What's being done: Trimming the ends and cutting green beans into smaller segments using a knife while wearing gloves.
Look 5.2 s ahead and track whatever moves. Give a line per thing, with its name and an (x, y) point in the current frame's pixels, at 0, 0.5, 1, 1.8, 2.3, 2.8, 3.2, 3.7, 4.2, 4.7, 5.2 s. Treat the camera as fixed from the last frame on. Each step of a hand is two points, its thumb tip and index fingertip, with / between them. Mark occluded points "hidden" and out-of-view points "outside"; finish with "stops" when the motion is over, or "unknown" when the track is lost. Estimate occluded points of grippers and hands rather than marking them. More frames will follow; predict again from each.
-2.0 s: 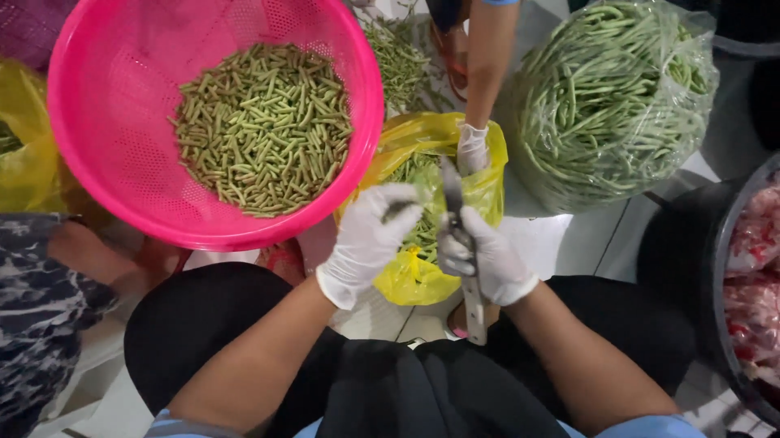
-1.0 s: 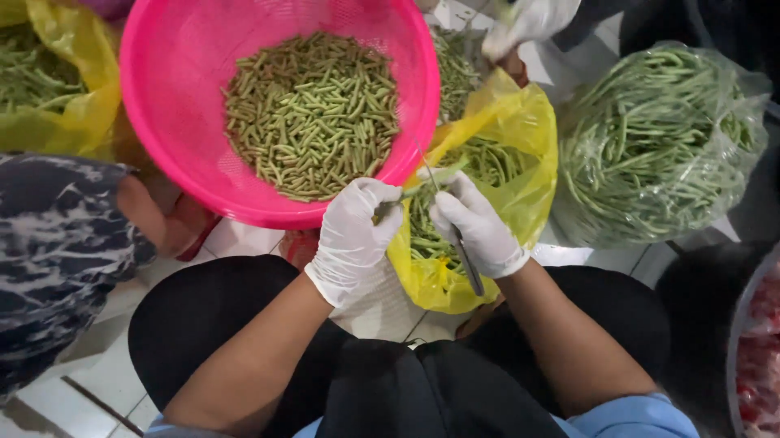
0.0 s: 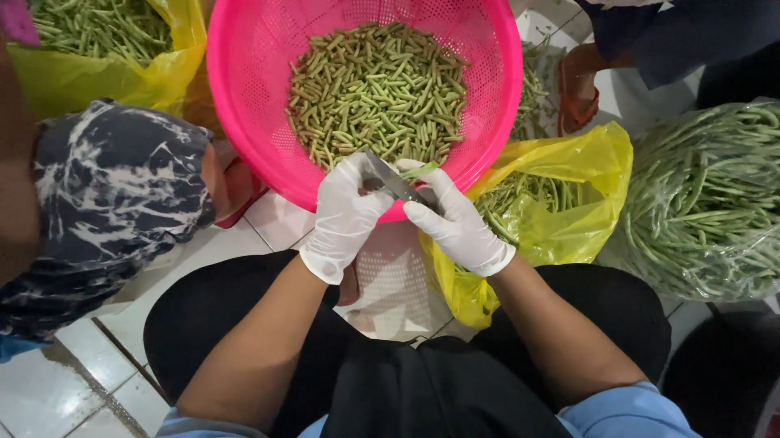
knife with pale handle: (420, 201) (503, 210) (669, 301) (621, 333) (595, 303) (572, 299) (584, 298) (600, 303) (565, 305) (557, 298) (470, 230)
green bean: hidden hidden hidden (589, 270) (576, 251) (535, 239) (532, 245) (569, 261) (554, 247) (529, 225) (451, 174)
left hand: (403, 188)/(389, 172) (398, 151)/(390, 123) (460, 251)/(457, 256) (571, 280)/(580, 263) (587, 253)/(612, 242) (524, 240)/(525, 226) (517, 245)/(517, 233) (566, 251)/(555, 247) (558, 258)/(559, 236) (515, 233)/(514, 213) (436, 194)/(434, 177)
right hand: (402, 206)/(404, 155) (496, 162)/(475, 141) (698, 269)/(658, 244) (622, 295)/(613, 274) (601, 259)/(592, 266) (586, 270)/(551, 277) (609, 271)/(557, 244) (626, 266)/(602, 303) (574, 263)/(547, 260) (544, 264)/(541, 223) (446, 185)/(436, 167)

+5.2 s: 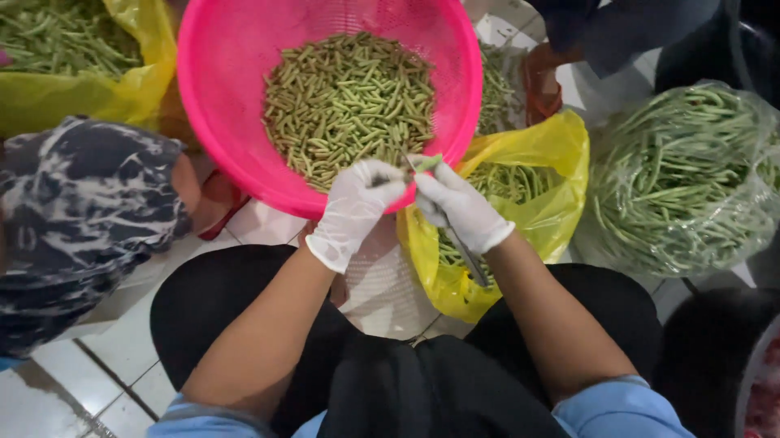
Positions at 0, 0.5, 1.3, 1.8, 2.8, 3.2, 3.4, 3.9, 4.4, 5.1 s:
knife with pale handle: (444, 219) (552, 200) (645, 278) (606, 280) (566, 274) (551, 269) (543, 268) (553, 262) (530, 269) (591, 256)
green bean: hidden hidden hidden (553, 224) (539, 250) (471, 160) (464, 169) (491, 212) (478, 221) (422, 242)
left hand: (409, 188)/(406, 172) (447, 180)/(450, 169) (475, 225)/(471, 228) (518, 246)/(514, 227) (536, 243)/(536, 234) (471, 160)/(471, 140) (454, 173)/(454, 156) (483, 212)/(483, 199) (471, 207)/(474, 186) (428, 236)/(452, 216)
right hand: (417, 177)/(407, 162) (562, 157)/(529, 150) (660, 245)/(630, 226) (628, 252)/(597, 223) (595, 224)/(566, 272) (559, 221)/(540, 228) (543, 226)/(529, 232) (568, 233)/(537, 243) (523, 240)/(499, 233) (577, 212)/(547, 190)

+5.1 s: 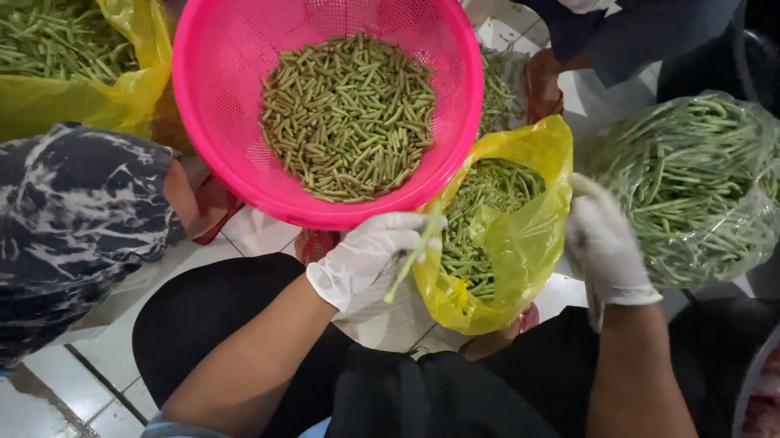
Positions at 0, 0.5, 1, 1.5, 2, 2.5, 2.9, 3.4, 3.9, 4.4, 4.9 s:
knife with pale handle: (587, 268) (461, 253) (427, 219) (426, 208) (387, 202) (503, 224) (603, 244) (657, 335) (586, 308) (535, 290) (507, 299)
green bean: (414, 252) (399, 213) (384, 180) (369, 156) (374, 170) hidden hidden hidden hidden hidden hidden
green bean: hidden hidden hidden hidden hidden hidden hidden hidden (553, 254) (507, 242) (479, 219)
left hand: (421, 245)/(446, 225) (412, 211)/(410, 182) (376, 196)/(370, 184) (355, 183)/(353, 170) (369, 185)/(364, 169) (364, 164)/(340, 132) (459, 243)/(465, 246) (509, 239)/(498, 234) (541, 252)/(526, 258) (506, 239)/(508, 241) (468, 226)/(474, 212)
right hand: (573, 222)/(543, 198) (431, 218)/(418, 180) (395, 177)/(388, 168) (396, 164)/(400, 130) (360, 203)/(359, 163) (404, 173)/(413, 146) (607, 212)/(580, 189) (666, 283)/(652, 261) (584, 268)/(571, 252) (531, 254)/(522, 255) (517, 235)/(516, 219)

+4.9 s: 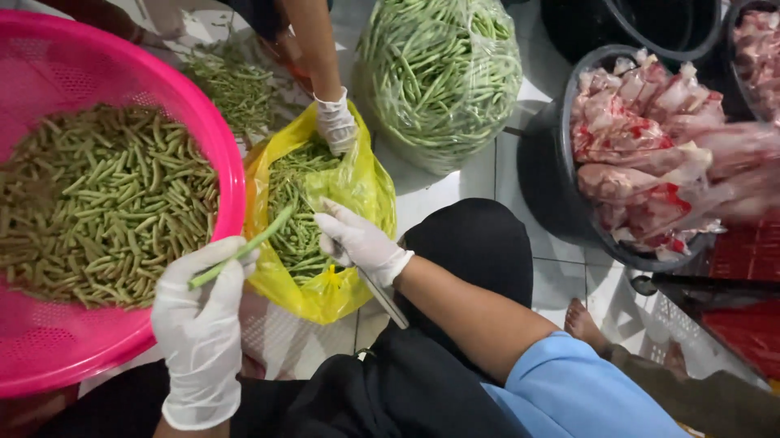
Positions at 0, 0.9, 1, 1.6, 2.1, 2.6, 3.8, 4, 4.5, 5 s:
knife with pale handle: (360, 270) (348, 269) (359, 270) (360, 272) (355, 248) (340, 278) (421, 212) (424, 198) (395, 244) (336, 269)
green bean: (244, 248) hidden hidden (226, 231) (295, 235) (275, 228) hidden hidden hidden hidden
left hand: (235, 263)/(234, 245) (261, 246)/(253, 244) (270, 250)/(259, 250) (248, 253)/(245, 239) (304, 243)/(295, 227) (275, 250)/(267, 236) (334, 263)/(327, 260) (334, 232)/(329, 233) (315, 205)/(309, 218) (259, 234)/(254, 250)
right hand: (318, 218)/(323, 196) (306, 231)/(286, 209) (308, 231)/(295, 218) (310, 222)/(300, 193) (337, 226)/(306, 203) (291, 256)/(273, 235) (396, 164)/(378, 155) (406, 159)/(390, 153) (349, 206)/(331, 183) (270, 230)/(267, 231)

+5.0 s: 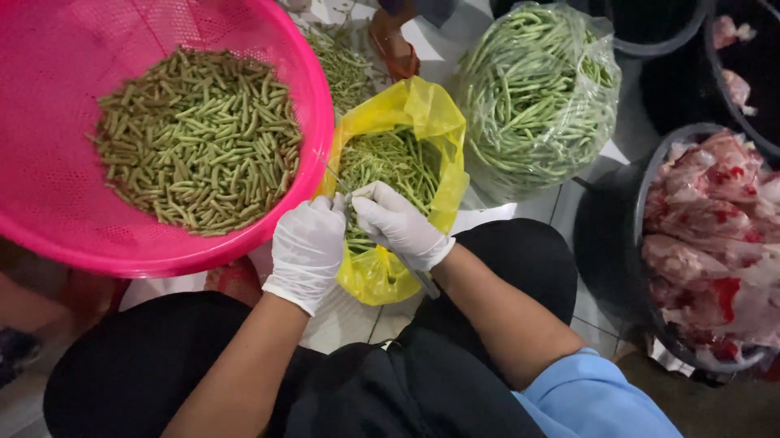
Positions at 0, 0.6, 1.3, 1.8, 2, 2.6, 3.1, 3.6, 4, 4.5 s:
knife with pale handle: (400, 252) (384, 211) (412, 227) (418, 215) (421, 210) (418, 228) (431, 217) (387, 232) (314, 194) (284, 203)
green bean: (346, 201) (350, 190) (345, 215) (394, 198) (400, 198) (374, 201) (370, 205) (374, 203) (306, 178) (250, 180)
left hand: (341, 199)/(332, 212) (351, 194)/(350, 178) (361, 209)/(366, 186) (382, 229)/(391, 209) (375, 223)/(389, 208) (378, 208)/(379, 193) (376, 213)/(373, 194) (357, 220)/(357, 205) (293, 203)/(290, 186) (251, 186)/(250, 172)
right hand: (354, 198)/(349, 199) (373, 158)/(359, 186) (397, 194)/(376, 176) (419, 174)/(394, 186) (425, 164)/(401, 186) (414, 173)/(391, 194) (427, 179)/(403, 168) (381, 227)/(372, 192) (301, 189)/(300, 179) (257, 146)/(254, 180)

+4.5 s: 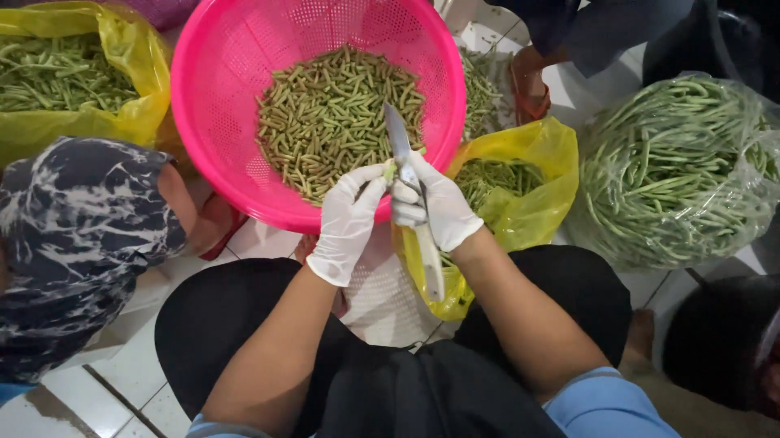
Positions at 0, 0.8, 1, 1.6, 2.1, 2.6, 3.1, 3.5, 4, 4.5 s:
knife with pale handle: (414, 201) (445, 193) (429, 194) (478, 164) (445, 264) (568, 250) (571, 280) (572, 281) (572, 279) (526, 274)
green bean: (391, 173) (389, 182) (393, 189) (375, 175) (396, 174) hidden hidden hidden hidden hidden
green bean: hidden hidden hidden hidden hidden hidden hidden hidden (526, 239) (497, 233)
left hand: (388, 178)/(389, 166) (380, 185)/(387, 175) (385, 191)/(392, 181) (371, 183)/(380, 176) (393, 179)/(404, 173) (471, 262)/(477, 237) (482, 311)/(477, 316) (477, 296)/(470, 295) (537, 243)/(529, 230) (498, 240)/(501, 199)
right hand: (411, 146)/(397, 174) (412, 192)/(411, 168) (393, 204)/(395, 175) (434, 149)/(457, 109) (428, 269)/(419, 261) (532, 227)/(540, 203) (610, 238)/(557, 237) (599, 239)/(547, 240) (594, 237)/(536, 235) (520, 246)/(510, 220)

